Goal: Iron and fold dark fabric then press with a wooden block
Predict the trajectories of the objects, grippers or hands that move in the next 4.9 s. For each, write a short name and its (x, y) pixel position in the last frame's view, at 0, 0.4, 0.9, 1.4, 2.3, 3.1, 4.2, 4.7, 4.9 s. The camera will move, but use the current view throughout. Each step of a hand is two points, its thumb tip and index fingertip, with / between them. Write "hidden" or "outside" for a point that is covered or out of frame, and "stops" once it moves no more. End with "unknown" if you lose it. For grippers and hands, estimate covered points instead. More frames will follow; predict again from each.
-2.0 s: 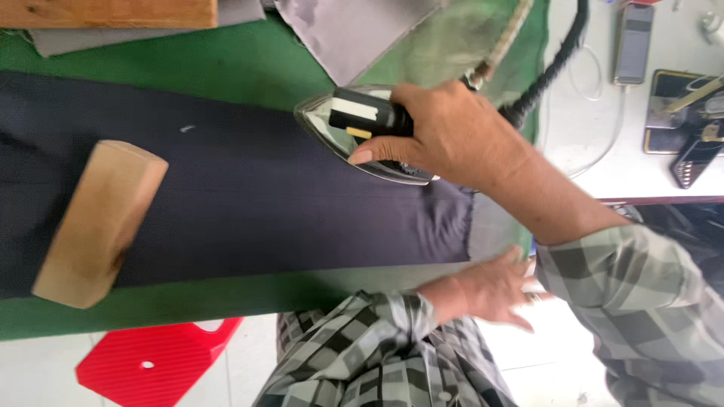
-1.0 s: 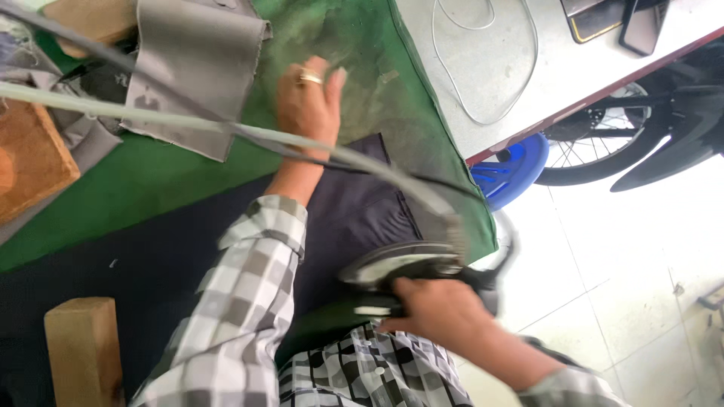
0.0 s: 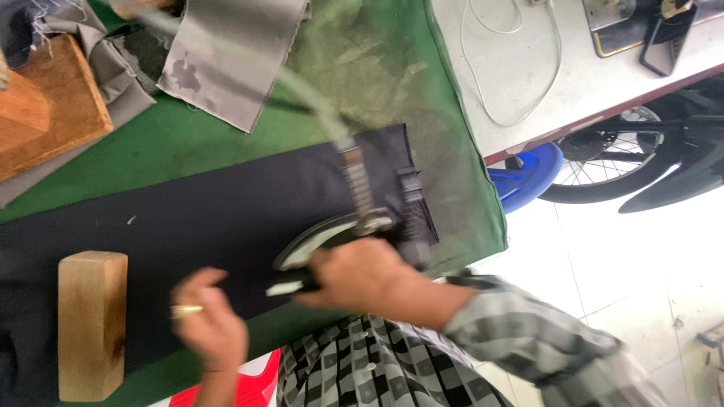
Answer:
steam iron with black handle: (345, 251) (381, 239) (427, 224) (427, 227) (464, 218) (493, 231) (210, 213) (170, 215) (189, 209)
long wooden pressing block: (92, 326) (92, 326) (92, 326) (92, 326) (310, 258) (305, 289) (290, 294) stops
left hand: (201, 289)/(219, 275) (332, 200)/(330, 173) (403, 160)/(413, 124) (161, 255)/(112, 236) (351, 270)/(354, 234) (343, 301)/(351, 267) (115, 237)/(112, 235) (97, 242)/(94, 248) (108, 226)/(106, 229)
right hand: (297, 303)/(327, 266) (371, 283)/(373, 263) (421, 255)/(426, 240) (418, 254)/(425, 250) (461, 255)/(464, 247) (495, 261)/(500, 261) (199, 229)/(213, 208) (161, 229)/(177, 206) (179, 223)/(198, 195)

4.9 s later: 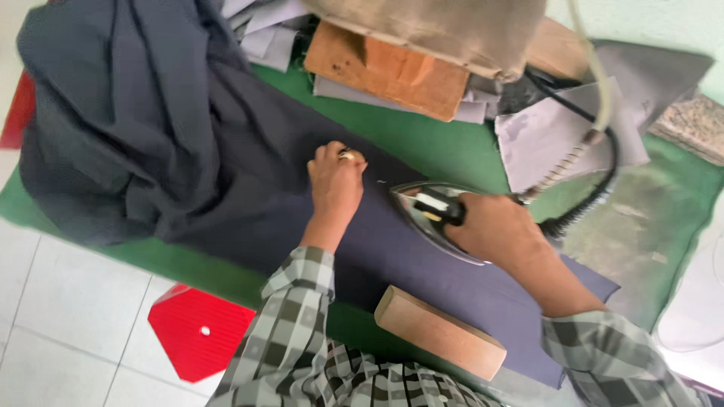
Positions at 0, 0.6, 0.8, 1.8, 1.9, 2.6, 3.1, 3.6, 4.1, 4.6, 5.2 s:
steam iron with black handle: (455, 220) (467, 224) (454, 223) (456, 238) (463, 242) (475, 249) (492, 258) (452, 277) (452, 306) (544, 356) (348, 295)
long wooden pressing block: (440, 332) (440, 332) (440, 332) (440, 332) (440, 332) (440, 332) (440, 332) (324, 304) (321, 250) (419, 287) (270, 234)
left hand: (363, 167)/(360, 168) (335, 199)/(336, 199) (207, 326)/(194, 332) (362, 229)/(342, 190) (362, 228)/(342, 189) (362, 226)/(342, 188) (408, 252)/(401, 226) (301, 322)/(317, 296) (320, 277)/(305, 232) (408, 308)/(427, 266) (273, 259)/(237, 220)
right hand: (447, 227)/(463, 214) (458, 233)/(474, 210) (449, 229)/(463, 227) (449, 250)/(464, 239) (455, 250)/(469, 237) (435, 267)/(460, 241) (467, 275)/(483, 260) (422, 294)/(435, 298) (421, 331)/(433, 317) (535, 390)/(542, 373) (304, 324)/(333, 314)

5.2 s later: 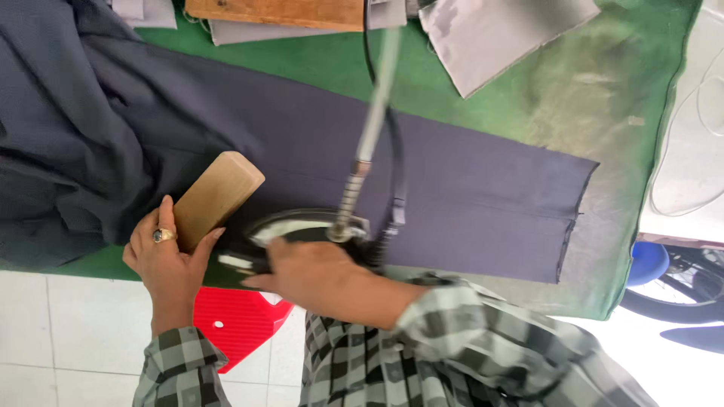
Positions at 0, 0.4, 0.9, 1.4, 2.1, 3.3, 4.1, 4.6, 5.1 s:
steam iron with black handle: (294, 243) (330, 247) (526, 271) (528, 210) (572, 177) (587, 159) (555, 207) (414, 228) (502, 239)
long wooden pressing block: (209, 206) (224, 217) (381, 254) (443, 269) (435, 268) (402, 137) (472, 117) (382, 129) (331, 217)
left hand: (219, 230)/(166, 199) (227, 245)/(193, 205) (381, 280)/(387, 231) (430, 290)/(449, 248) (427, 289)/(443, 247) (400, 163)/(404, 108) (459, 147)/(470, 89) (372, 157)/(371, 95) (328, 243)/(326, 197)
right hand: (247, 281)/(286, 266) (275, 292)/(310, 270) (495, 322)/(516, 294) (485, 241)/(511, 225) (556, 188)/(569, 188) (561, 169)/(575, 161) (520, 236)/(523, 221) (379, 249)/(387, 236) (477, 264)/(488, 261)

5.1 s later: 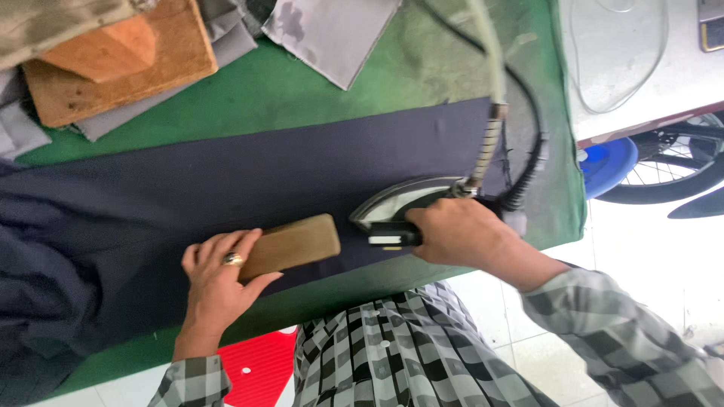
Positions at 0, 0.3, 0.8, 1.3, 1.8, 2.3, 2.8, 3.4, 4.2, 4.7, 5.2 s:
steam iron with black handle: (424, 213) (379, 237) (406, 252) (561, 211) (457, 137) (469, 107) outside outside stops
long wooden pressing block: (275, 249) (240, 296) (273, 278) (426, 241) (501, 224) (495, 219) (458, 134) (464, 84) (373, 10) stops
dark navy trousers: (215, 209) (215, 209) (215, 209) (215, 209) (215, 209) (215, 209) (215, 209) (215, 209) (262, 220) (241, 238) (224, 287)
left hand: (279, 275)/(259, 234) (237, 320)/(221, 277) (274, 305)/(255, 263) (429, 266)/(421, 222) (503, 249)/(496, 203) (493, 250)/(498, 202) (459, 156)/(449, 107) (462, 111)/(455, 58) (284, 123)/(275, 115) (264, 144)/(255, 135) (182, 299)/(166, 292)
right hand: (415, 243)/(426, 236) (371, 275)/(371, 260) (402, 291)/(402, 281) (561, 229)/(564, 220) (443, 150)/(448, 135) (458, 104)/(466, 97) outside outside (418, 234)/(409, 243) (369, 241)/(363, 256) (335, 302)/(336, 316)

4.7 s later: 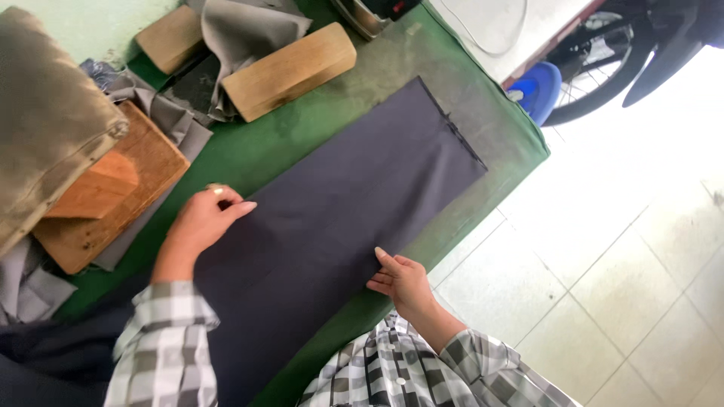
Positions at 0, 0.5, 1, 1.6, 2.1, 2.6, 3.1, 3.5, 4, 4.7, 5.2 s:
dark navy trousers: (266, 283) (272, 350) (304, 298) (305, 294) (304, 295) (309, 293) (311, 305) (312, 305) (317, 298) (326, 291) (333, 293)
left hand: (252, 209)/(241, 207) (241, 380)/(224, 381) (320, 205)/(298, 164) (321, 187)/(312, 185) (320, 196)/(306, 199) (317, 200)/(317, 203) (312, 204)/(316, 208) (316, 196)/(313, 206) (320, 192)/(315, 195) (316, 188)/(319, 200) (322, 207)/(319, 193)
right hand: (375, 246)/(377, 262) (374, 313)/(381, 326) (342, 228)/(352, 181) (325, 195)/(327, 180) (325, 197)/(329, 191) (333, 179)/(336, 164) (335, 203)/(327, 199) (340, 207)/(325, 194) (332, 200)/(337, 194) (386, 194)/(385, 189) (359, 197)/(359, 196)

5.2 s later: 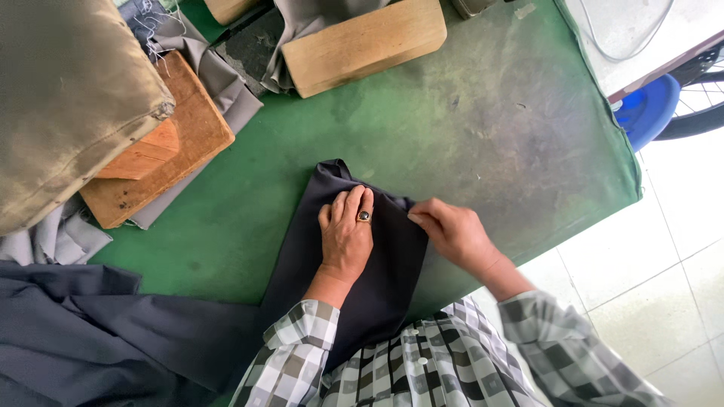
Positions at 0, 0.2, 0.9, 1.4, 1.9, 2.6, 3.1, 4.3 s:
dark navy trousers: (362, 300) (361, 298) (365, 297) (365, 295) (372, 297) (358, 307) (319, 288) (323, 290)
left hand: (369, 208)/(369, 191) (370, 208)/(370, 192) (371, 208)/(371, 191) (376, 208)/(372, 192) (396, 210)/(371, 186) (372, 211)/(369, 181) (318, 184)/(321, 162) (345, 192)/(332, 195)
right hand: (414, 213)/(414, 211) (411, 233)/(420, 224) (429, 242)/(427, 233) (434, 234)/(446, 233) (428, 220)/(438, 226) (395, 257)/(386, 217) (383, 262)/(366, 207) (381, 262)/(364, 207)

